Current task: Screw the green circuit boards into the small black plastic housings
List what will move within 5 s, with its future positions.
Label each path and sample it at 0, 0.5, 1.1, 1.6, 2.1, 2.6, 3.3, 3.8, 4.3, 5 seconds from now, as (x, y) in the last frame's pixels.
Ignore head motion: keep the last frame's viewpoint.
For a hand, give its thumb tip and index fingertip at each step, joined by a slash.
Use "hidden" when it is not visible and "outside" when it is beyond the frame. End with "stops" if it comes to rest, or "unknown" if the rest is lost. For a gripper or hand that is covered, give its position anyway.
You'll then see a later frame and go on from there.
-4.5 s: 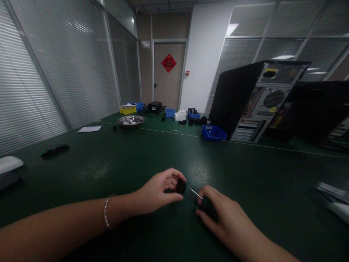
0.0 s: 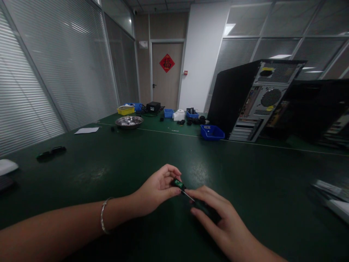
small green-handled screwdriver: (200, 205) (199, 205) (199, 206) (202, 206) (203, 204) (203, 206) (203, 202) (203, 200) (204, 200) (201, 222)
small black plastic housing: (178, 185) (180, 184) (180, 187) (179, 192) (180, 191) (180, 192) (158, 157) (180, 230) (180, 218) (182, 199)
small green circuit board: (178, 184) (181, 183) (178, 186) (179, 191) (180, 189) (180, 191) hidden hidden (197, 230) (194, 217)
left hand: (183, 194)/(182, 177) (181, 189)/(180, 177) (181, 193)/(189, 182) (181, 196)/(190, 190) (181, 193)/(188, 189) (182, 196)/(190, 190) (157, 155)/(162, 159) (183, 227)/(193, 237) (188, 250)/(189, 213) (185, 220)/(189, 196)
right hand: (193, 208)/(182, 194) (194, 209)/(182, 192) (195, 209)/(184, 191) (197, 206)/(183, 194) (197, 204)/(184, 190) (196, 206)/(183, 193) (198, 203)/(187, 188) (196, 201)/(186, 189) (197, 199)/(188, 196) (203, 242)/(193, 228)

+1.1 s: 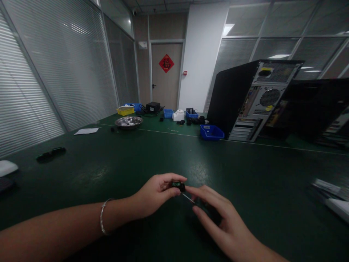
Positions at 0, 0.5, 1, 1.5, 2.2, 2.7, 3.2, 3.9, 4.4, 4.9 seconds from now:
small green-handled screwdriver: (199, 205) (202, 206) (202, 204) (202, 206) (203, 202) (202, 200) (204, 200) (201, 221) (209, 208) (206, 209)
small black plastic housing: (179, 187) (179, 192) (180, 191) (180, 192) (157, 158) (180, 230) (180, 218) (182, 199) (185, 207) (186, 209)
small green circuit board: (178, 186) (179, 191) (179, 189) (180, 191) hidden hidden (196, 230) (193, 217) (191, 208) (191, 209)
left hand: (181, 193)/(188, 182) (181, 195)/(190, 190) (180, 193)/(188, 188) (181, 196)/(189, 190) (157, 155)/(162, 160) (183, 226)/(192, 236) (188, 249)/(189, 213) (185, 219)/(188, 196) (190, 232)/(189, 203) (191, 236)/(188, 203)
right hand: (195, 209)/(184, 190) (196, 206)/(183, 194) (196, 203)/(184, 190) (196, 206)/(183, 193) (197, 203)/(186, 188) (195, 201)/(186, 189) (196, 199)/(188, 196) (203, 242)/(193, 228) (197, 213)/(199, 212) (196, 217)/(195, 215)

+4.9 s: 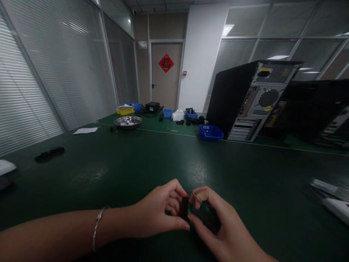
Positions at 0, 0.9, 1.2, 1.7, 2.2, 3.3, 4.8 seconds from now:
small green-handled screwdriver: (205, 209) (203, 212) (204, 207) (203, 197) (198, 199) (200, 203) (199, 204)
small black plastic housing: (184, 208) (184, 197) (140, 144) (170, 170) (175, 187) (176, 190) (177, 189)
small green circuit board: (190, 208) hidden hidden hidden (175, 186) (176, 190) (178, 189)
left hand: (190, 236)/(187, 202) (190, 199)/(194, 191) (141, 142)/(146, 138) (169, 166)/(176, 164) (180, 194)/(185, 189) (182, 198)/(187, 190) (181, 201)/(184, 181)
right hand: (194, 217)/(194, 214) (192, 217)/(192, 215) (196, 210)/(195, 211) (196, 200)/(194, 194) (194, 203)/(184, 193) (193, 204)/(181, 194) (193, 206)/(182, 196)

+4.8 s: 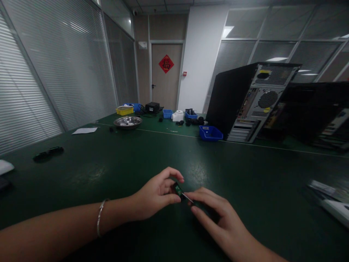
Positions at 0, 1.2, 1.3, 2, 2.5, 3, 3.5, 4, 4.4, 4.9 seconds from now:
small green-handled screwdriver: (198, 205) (201, 200) (201, 203) (201, 204) (205, 200) (199, 204) (198, 226) (204, 212) (204, 215) (207, 214)
small black plastic housing: (177, 191) (179, 187) (179, 188) (182, 191) (177, 234) (177, 228) (177, 201) (184, 212) (183, 211) (175, 177)
small green circuit board: (178, 190) (179, 186) (179, 187) (182, 191) (185, 209) (189, 232) (190, 230) (189, 211) (189, 212) hidden
left hand: (181, 202)/(183, 182) (178, 191)/(184, 184) (179, 192)/(184, 187) (183, 192)/(182, 185) (186, 234)/(192, 243) outside/(183, 220) (178, 218)/(183, 198) (189, 241)/(188, 208) (189, 242)/(188, 206) (178, 175)/(184, 170)
right hand: (193, 208)/(182, 198) (197, 205)/(186, 194) (197, 206)/(185, 196) (196, 207)/(186, 195) (198, 201)/(191, 190) (197, 209)/(191, 206) (197, 241)/(188, 226) (194, 218)/(197, 213) (192, 222)/(196, 219) (197, 218)/(200, 219)

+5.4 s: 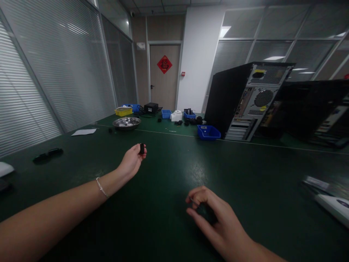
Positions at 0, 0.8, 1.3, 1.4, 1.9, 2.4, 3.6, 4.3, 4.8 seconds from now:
small green-handled screwdriver: (202, 209) (197, 199) (198, 200) (198, 200) (197, 200) (197, 196) (196, 197) (196, 200) (198, 195)
small black plastic housing: (142, 148) (173, 185) (172, 186) (172, 186) (174, 187) (175, 184) (175, 182) (177, 188) (174, 209)
left hand: (141, 146)/(146, 146) (177, 189)/(182, 185) (177, 192)/(182, 188) (177, 191)/(182, 187) (177, 193)/(183, 187) (178, 190)/(180, 180) (176, 188)/(183, 180) (178, 192)/(184, 184) (182, 206)/(187, 216)
right hand: (192, 212)/(193, 213) (191, 203)/(181, 192) (193, 202)/(182, 192) (193, 202)/(182, 192) (191, 202)/(181, 193) (191, 200)/(182, 190) (192, 201)/(181, 187) (191, 201)/(180, 186) (193, 197)/(184, 183)

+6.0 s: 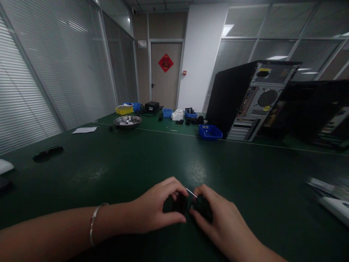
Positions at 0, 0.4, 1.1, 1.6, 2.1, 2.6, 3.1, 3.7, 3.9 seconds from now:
small green-handled screwdriver: (200, 202) (205, 203) (203, 206) (202, 212) (199, 217) (204, 207) (201, 199) (199, 203) (199, 203)
small black plastic housing: (181, 204) (183, 201) (183, 205) (187, 198) (185, 205) (149, 147) (171, 174) (175, 186) (176, 187)
small green circuit board: (191, 207) (189, 203) (188, 206) hidden hidden hidden (170, 174) (176, 186) (177, 187)
left hand: (186, 227)/(191, 200) (187, 223)/(191, 196) (191, 231)/(190, 200) (190, 212)/(189, 188) (194, 219)/(199, 203) (151, 146)/(153, 139) (177, 180)/(182, 169) (181, 194)/(184, 188) (181, 195)/(184, 189)
right hand: (197, 211)/(194, 203) (193, 210)/(193, 203) (191, 212)/(192, 209) (194, 214)/(194, 215) (188, 222)/(187, 218) (195, 210)/(190, 197) (194, 201)/(188, 188) (193, 205)/(181, 189) (193, 205)/(181, 189)

